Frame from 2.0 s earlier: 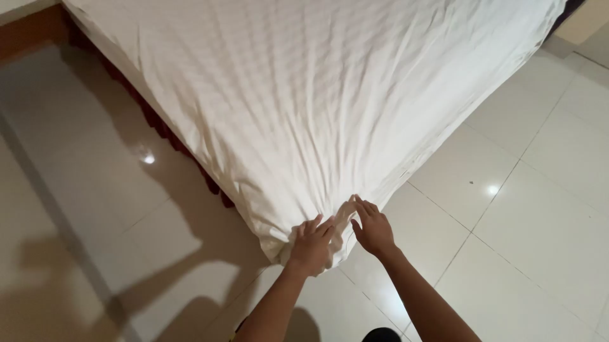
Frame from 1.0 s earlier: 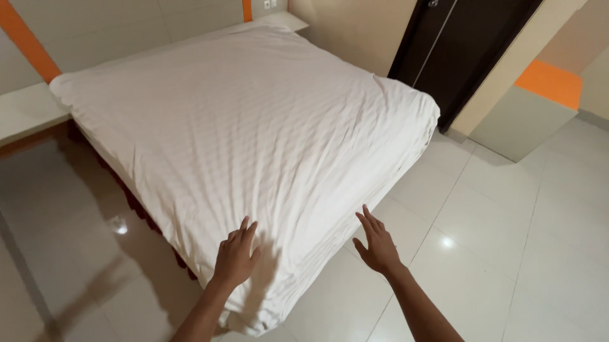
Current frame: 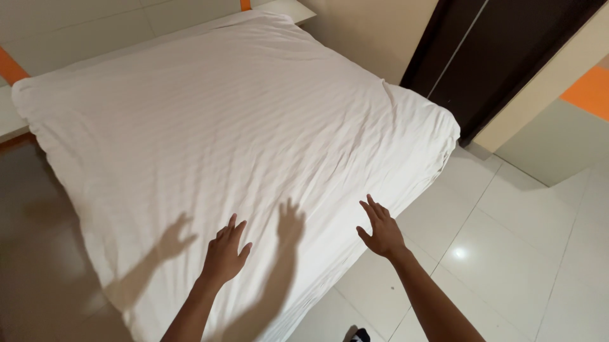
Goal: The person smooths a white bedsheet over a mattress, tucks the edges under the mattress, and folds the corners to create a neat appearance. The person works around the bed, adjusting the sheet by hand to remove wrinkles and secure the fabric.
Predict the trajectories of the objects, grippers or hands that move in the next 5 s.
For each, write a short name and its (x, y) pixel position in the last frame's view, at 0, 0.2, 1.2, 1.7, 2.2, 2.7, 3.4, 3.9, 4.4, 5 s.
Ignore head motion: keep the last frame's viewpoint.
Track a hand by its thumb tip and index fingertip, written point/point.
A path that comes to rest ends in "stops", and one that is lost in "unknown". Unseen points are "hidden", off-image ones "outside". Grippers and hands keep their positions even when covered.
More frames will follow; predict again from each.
white bedsheet: (233, 138) (233, 138) (233, 138) (255, 213) (265, 223) (279, 229) (272, 190) (274, 148) (267, 149) (267, 150)
left hand: (250, 246)/(243, 222) (263, 227)/(256, 206) (305, 260)/(290, 249) (316, 263)/(297, 251) (314, 259)/(296, 247) (318, 258)/(302, 246) (328, 231)/(317, 217) (340, 215)/(328, 204) (342, 220)/(333, 209) (348, 221)/(338, 210)
right hand: (358, 229)/(362, 202) (368, 212)/(371, 187) (365, 217)/(357, 196) (340, 226)/(335, 207) (336, 224)/(333, 205) (340, 224)/(336, 206) (358, 201)/(357, 187) (378, 206)/(374, 186) (381, 205)/(378, 191) (383, 203)/(381, 190)

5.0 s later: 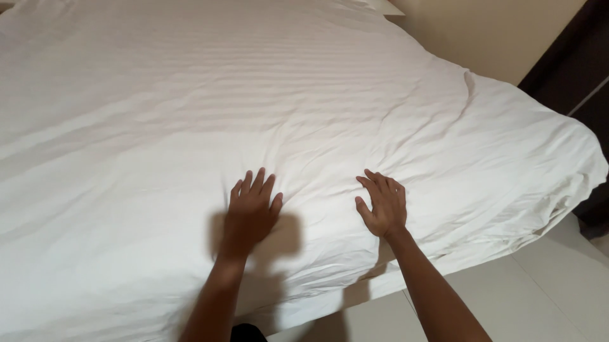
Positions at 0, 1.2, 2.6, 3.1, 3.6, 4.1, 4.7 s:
white bedsheet: (266, 119) (244, 135) (252, 133) (251, 138) (245, 138) (237, 142) (235, 144)
left hand: (278, 196)/(270, 177) (293, 241)/(300, 224) (308, 241)/(312, 227) (310, 247)/(309, 239) (307, 258)/(309, 239) (238, 262)/(236, 239) (230, 254)/(232, 242)
right hand: (357, 199)/(360, 178) (337, 233)/(340, 198) (352, 230)/(348, 198) (356, 230)/(346, 207) (353, 230)/(351, 203) (323, 237)/(315, 215) (307, 244)/(303, 212)

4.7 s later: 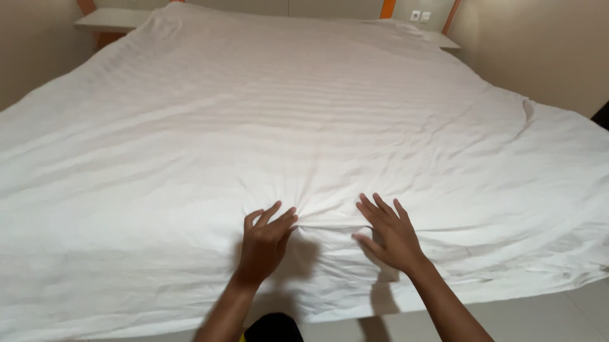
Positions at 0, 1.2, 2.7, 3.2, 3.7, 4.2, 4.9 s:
white bedsheet: (300, 143) (257, 141) (236, 148) (248, 151) (259, 145) (276, 146) (326, 134)
left hand: (293, 229)/(296, 218) (177, 248)/(165, 218) (126, 251)/(123, 231) (144, 244)/(140, 228) (274, 240)/(273, 219) (274, 238)/(276, 224) (368, 239)/(357, 201)
right hand: (358, 234)/(358, 203) (242, 259)/(241, 207) (235, 251)/(226, 220) (268, 255)/(257, 217) (288, 244)/(281, 211) (296, 248)/(289, 218) (397, 238)/(397, 196)

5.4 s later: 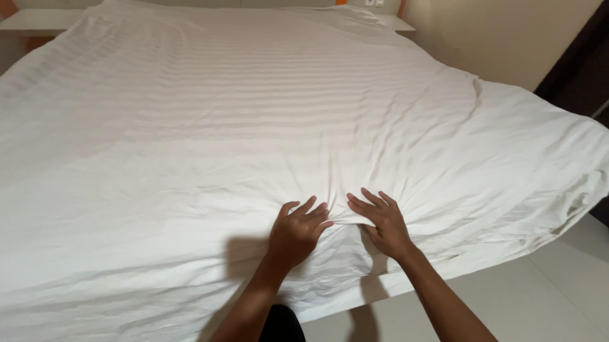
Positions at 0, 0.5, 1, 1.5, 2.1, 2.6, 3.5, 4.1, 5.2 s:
white bedsheet: (266, 133) (278, 127) (283, 120) (290, 124) (323, 118) (378, 113) (420, 91) (420, 80) (448, 89)
left hand: (329, 225)/(325, 218) (331, 232)/(321, 205) (376, 219)/(377, 189) (365, 224)/(370, 209) (404, 228)/(410, 194) (474, 206)/(477, 166) (521, 182)/(523, 151) (518, 178)/(527, 161) (562, 169)/(564, 147)
right hand: (361, 224)/(348, 202) (398, 222)/(406, 189) (418, 211)/(421, 186) (428, 221)/(422, 209) (458, 235)/(452, 204) (504, 225)/(513, 190) (558, 191)/(554, 153) (570, 189)/(554, 163) outside

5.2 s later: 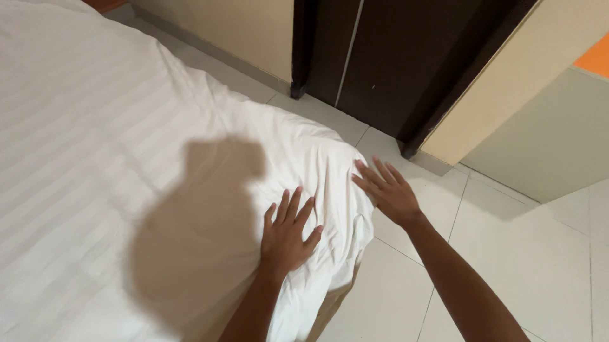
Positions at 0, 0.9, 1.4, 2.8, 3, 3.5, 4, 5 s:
white bedsheet: (138, 181) (146, 176) (156, 179) (145, 172) (138, 170) (129, 166) (134, 159) (131, 168)
left hand: (319, 229)/(311, 198) (317, 222)/(311, 194) (314, 226)/(308, 199) (312, 228)/(308, 202) (315, 229)/(309, 203) (296, 172)/(300, 157) (292, 166)/(300, 160) (282, 181)/(291, 166)
right hand: (370, 190)/(352, 174) (363, 187)/(341, 172) (409, 195)/(375, 180) (312, 182)/(311, 161) (313, 181)/(312, 162) (308, 186)/(308, 166) (308, 183)/(307, 161) (311, 184)/(331, 150)

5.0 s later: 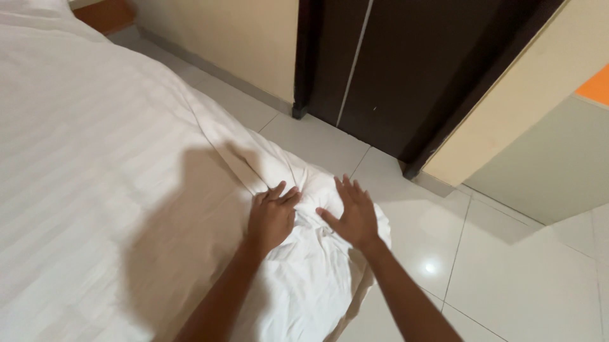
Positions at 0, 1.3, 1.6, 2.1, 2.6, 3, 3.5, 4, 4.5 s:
white bedsheet: (133, 195) (137, 197) (142, 197) (160, 202) (162, 205) (152, 211) (152, 211) (157, 209) (152, 213)
left hand: (288, 209)/(298, 194) (351, 242)/(318, 195) (329, 226)/(324, 199) (333, 234)/(331, 208) (329, 266)/(326, 265) (335, 266)/(333, 245) (357, 283)/(341, 247) (310, 236)/(309, 220) (282, 209)/(276, 201)
right hand: (318, 211)/(339, 177) (368, 224)/(350, 184) (358, 253)/(336, 206) (349, 252)/(347, 228) (349, 274)/(349, 241) (356, 262)/(355, 239) (355, 253)/(358, 250) (342, 259)/(356, 223) (342, 267)/(333, 251)

